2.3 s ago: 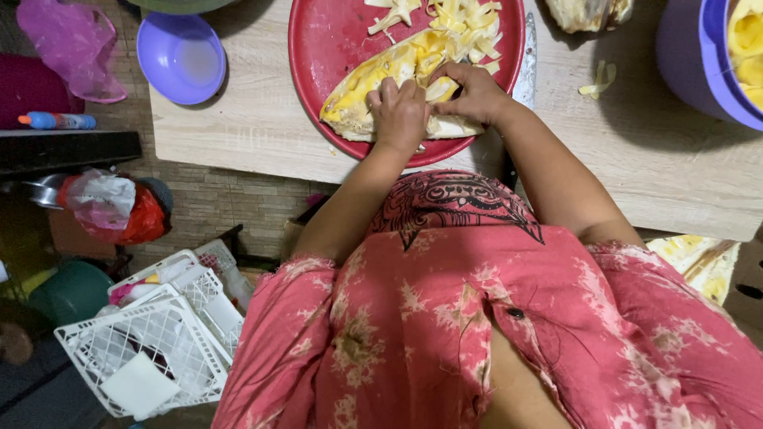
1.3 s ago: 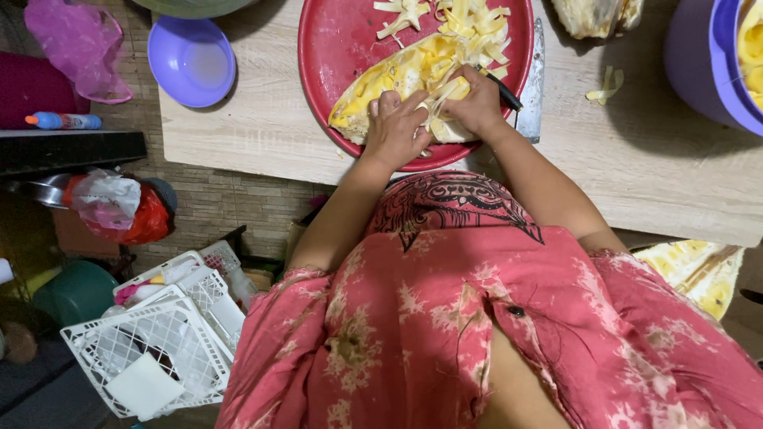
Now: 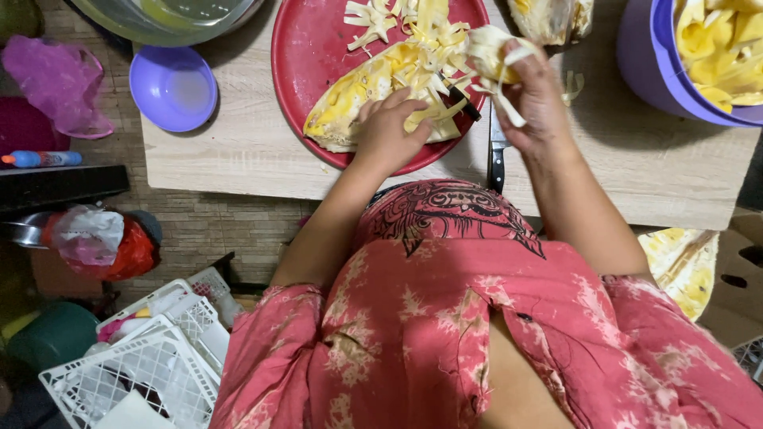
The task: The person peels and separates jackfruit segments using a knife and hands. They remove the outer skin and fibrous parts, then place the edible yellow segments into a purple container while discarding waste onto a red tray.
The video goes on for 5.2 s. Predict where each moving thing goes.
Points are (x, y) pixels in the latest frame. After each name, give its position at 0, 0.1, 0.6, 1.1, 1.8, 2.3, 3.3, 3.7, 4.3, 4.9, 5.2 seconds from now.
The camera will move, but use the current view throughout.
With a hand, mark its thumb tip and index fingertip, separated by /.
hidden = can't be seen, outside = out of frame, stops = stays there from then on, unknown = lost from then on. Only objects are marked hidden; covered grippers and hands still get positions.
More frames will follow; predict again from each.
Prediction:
small black-handled knife: (458, 95) (457, 95) (453, 95) (451, 95) (452, 54) (427, 94) (428, 86) (426, 74) (418, 72) (417, 89) (435, 57)
yellow jackfruit pod: (491, 55) (468, 65) (397, 94) (387, 92) (387, 84) (382, 84) (390, 99) (394, 74) (390, 81) (394, 91) (392, 87)
left hand: (430, 121)/(429, 107) (446, 109)/(438, 71) (411, 102)/(386, 73) (404, 105)/(386, 76) (406, 94)/(386, 62) (403, 92)/(375, 61) (411, 115)/(393, 79) (391, 99)/(375, 49) (407, 101)/(387, 53) (410, 114)/(391, 66) (408, 122)/(395, 63)
right hand: (506, 53)/(502, 40) (491, 43)/(469, 46) (436, 102)/(422, 81) (473, 90)/(457, 64) (447, 77)/(449, 49) (430, 99)/(421, 57) (426, 91)/(419, 78) (436, 78)/(424, 74) (426, 78)/(415, 69) (408, 93)/(412, 77) (439, 43)/(442, 56)

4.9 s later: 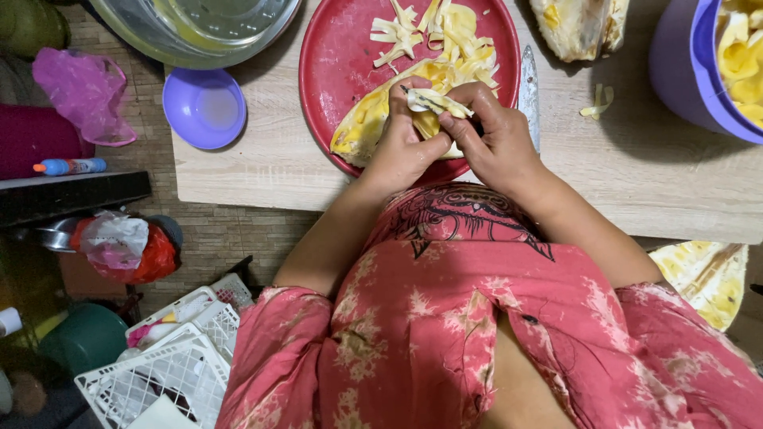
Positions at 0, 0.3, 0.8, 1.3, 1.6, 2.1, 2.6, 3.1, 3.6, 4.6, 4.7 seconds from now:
small black-handled knife: (453, 112) (472, 81) (497, 9) (462, 47) (455, 89) (463, 86) (481, 78) (504, 16) (456, 70) (470, 80) (475, 68)
yellow jackfruit pod: (429, 114) (427, 110) (418, 116) (406, 90) (413, 87) (416, 93) (424, 91) (427, 109) (408, 84) (381, 83) (388, 89)
left hand: (445, 136)/(428, 90) (444, 144)/(430, 86) (423, 152)/(424, 83) (393, 81)/(388, 61) (404, 76)/(393, 59) (413, 93)/(394, 68) (422, 97)/(405, 56) (429, 125)/(430, 77) (407, 97)/(398, 56) (376, 99)/(368, 49) (391, 110)/(387, 64)
right hand: (445, 118)/(450, 102) (478, 69)/(480, 81) outside (461, 50)/(454, 27) (424, 100)/(436, 76) (449, 94)/(439, 86) (455, 77)/(454, 87) (491, 13)/(489, 27) (422, 98)/(431, 91) (451, 82)/(454, 83) (451, 80)/(469, 63)

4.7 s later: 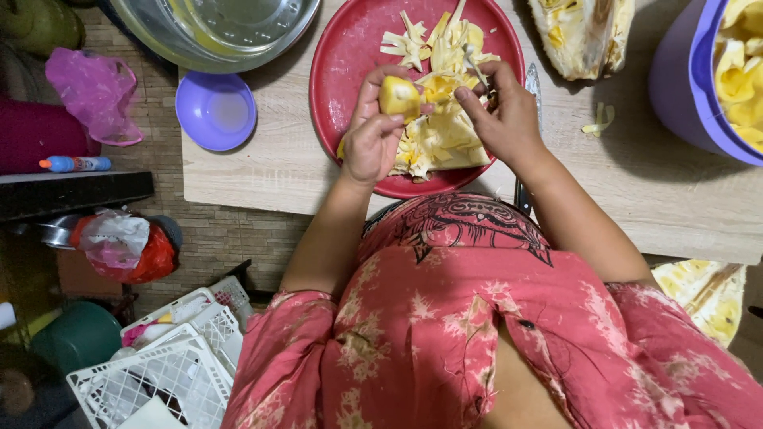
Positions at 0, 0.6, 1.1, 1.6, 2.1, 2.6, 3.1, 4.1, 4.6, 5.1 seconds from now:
small black-handled knife: (483, 81) (470, 103) (513, 67) (460, 118) (456, 140) (458, 138) (461, 127) (493, 73) (486, 99) (486, 99)
yellow jackfruit pod: (399, 97) (424, 95) (391, 87) (428, 103) (430, 121) (437, 123) (442, 121) (452, 114) (544, 79) hidden
left hand: (401, 117)/(400, 73) (411, 89)/(418, 65) (407, 92)/(378, 68) (423, 120)/(419, 76) (431, 142)/(418, 108) (435, 142)/(422, 122) (444, 138)/(435, 125) (445, 118)/(452, 92) (500, 99)/(507, 73) (433, 125)/(428, 98)
right hand: (459, 91)/(478, 75) (437, 122)/(449, 94) (487, 74)/(497, 66) (466, 122)/(450, 84) (460, 146)/(450, 97) (466, 141)/(450, 93) (470, 133)/(455, 92) (494, 83)/(492, 75) (521, 97)/(554, 56) (694, 25)/(747, 29)

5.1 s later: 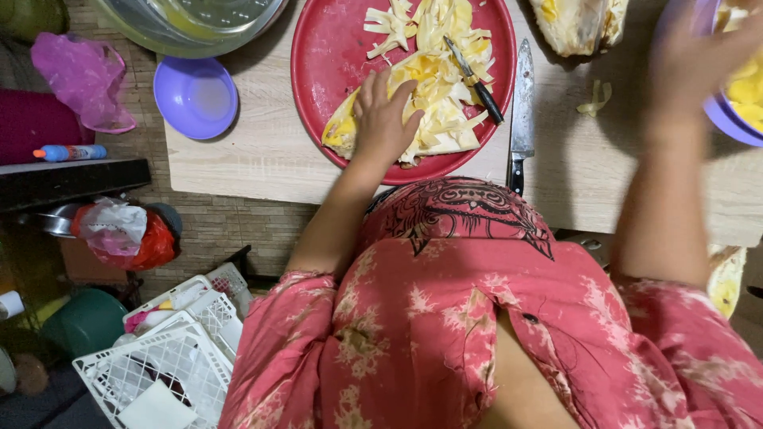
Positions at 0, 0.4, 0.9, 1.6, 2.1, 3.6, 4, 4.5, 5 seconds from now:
jackfruit wedge: (403, 110) (428, 103) (423, 108) (410, 108) (402, 113) (393, 119) stops
yellow jackfruit pod: hidden hidden hidden hidden hidden (477, 96) (471, 109) stops
left hand: (420, 109)/(415, 81) (418, 103)/(416, 86) (408, 106)/(406, 95) (412, 97)/(409, 84) (414, 101)/(412, 84) (466, 106)/(459, 72) (443, 90)/(456, 79) (440, 89)/(451, 80) (458, 95)/(463, 88)
right hand: outside (419, 92)/(424, 76) (421, 103)/(417, 77) (423, 114)/(427, 99) (423, 102)/(423, 86) (471, 113)/(491, 93) (466, 129)/(495, 96) (464, 128)/(490, 88) (475, 121)/(484, 88)

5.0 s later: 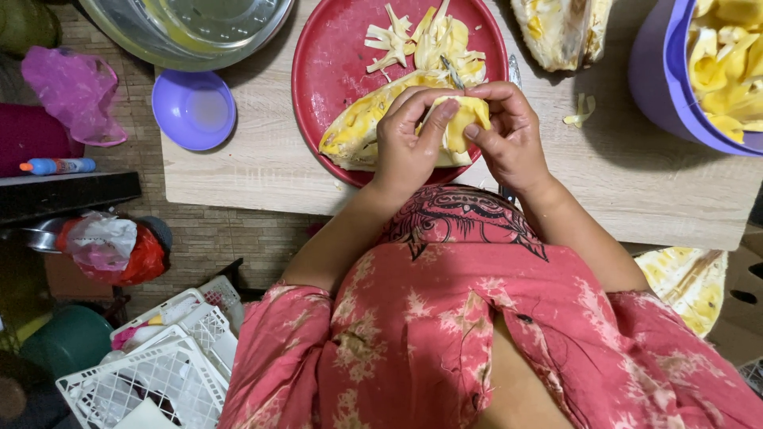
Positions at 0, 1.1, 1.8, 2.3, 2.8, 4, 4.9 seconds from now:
yellow jackfruit pod: (459, 119) (458, 103) (461, 119) (531, 108) hidden hidden hidden
pale jackfruit fibre strip: hidden (427, 106) (400, 83) (383, 68) (350, 54) stops
left hand: (451, 103)/(456, 97) (439, 98)/(434, 91) (450, 97)/(449, 98) (403, 63)/(404, 62) (376, 95)/(369, 73) (403, 125)/(375, 116) (402, 128)/(388, 113)
right hand: (467, 129)/(475, 98) (462, 107)/(459, 87) (472, 105)/(454, 85) (554, 91)/(541, 80) unknown

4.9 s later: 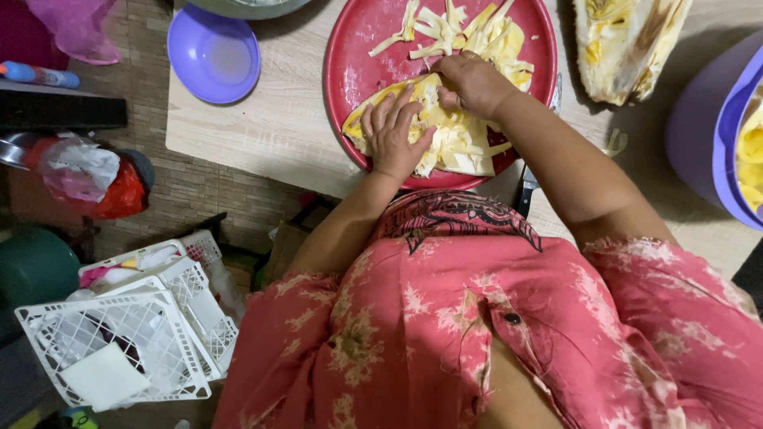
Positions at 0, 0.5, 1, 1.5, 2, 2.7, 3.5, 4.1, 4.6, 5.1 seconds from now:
left hand: (433, 122)/(423, 104) (416, 132)/(420, 109) (425, 116)/(434, 94) (432, 116)/(454, 91) (421, 84)/(434, 68) (435, 93)/(443, 70) (433, 87)/(440, 61) (427, 94)/(423, 81) (402, 84)/(400, 78) (418, 108)/(411, 109)
right hand: (440, 83)/(435, 72) (418, 114)/(443, 103) (430, 113)/(444, 96) (435, 113)/(449, 104) (445, 122)/(452, 123) (458, 97)/(459, 107) (431, 122)/(444, 109) (433, 96)/(426, 74) (436, 100)/(432, 75) (421, 101)/(406, 80)

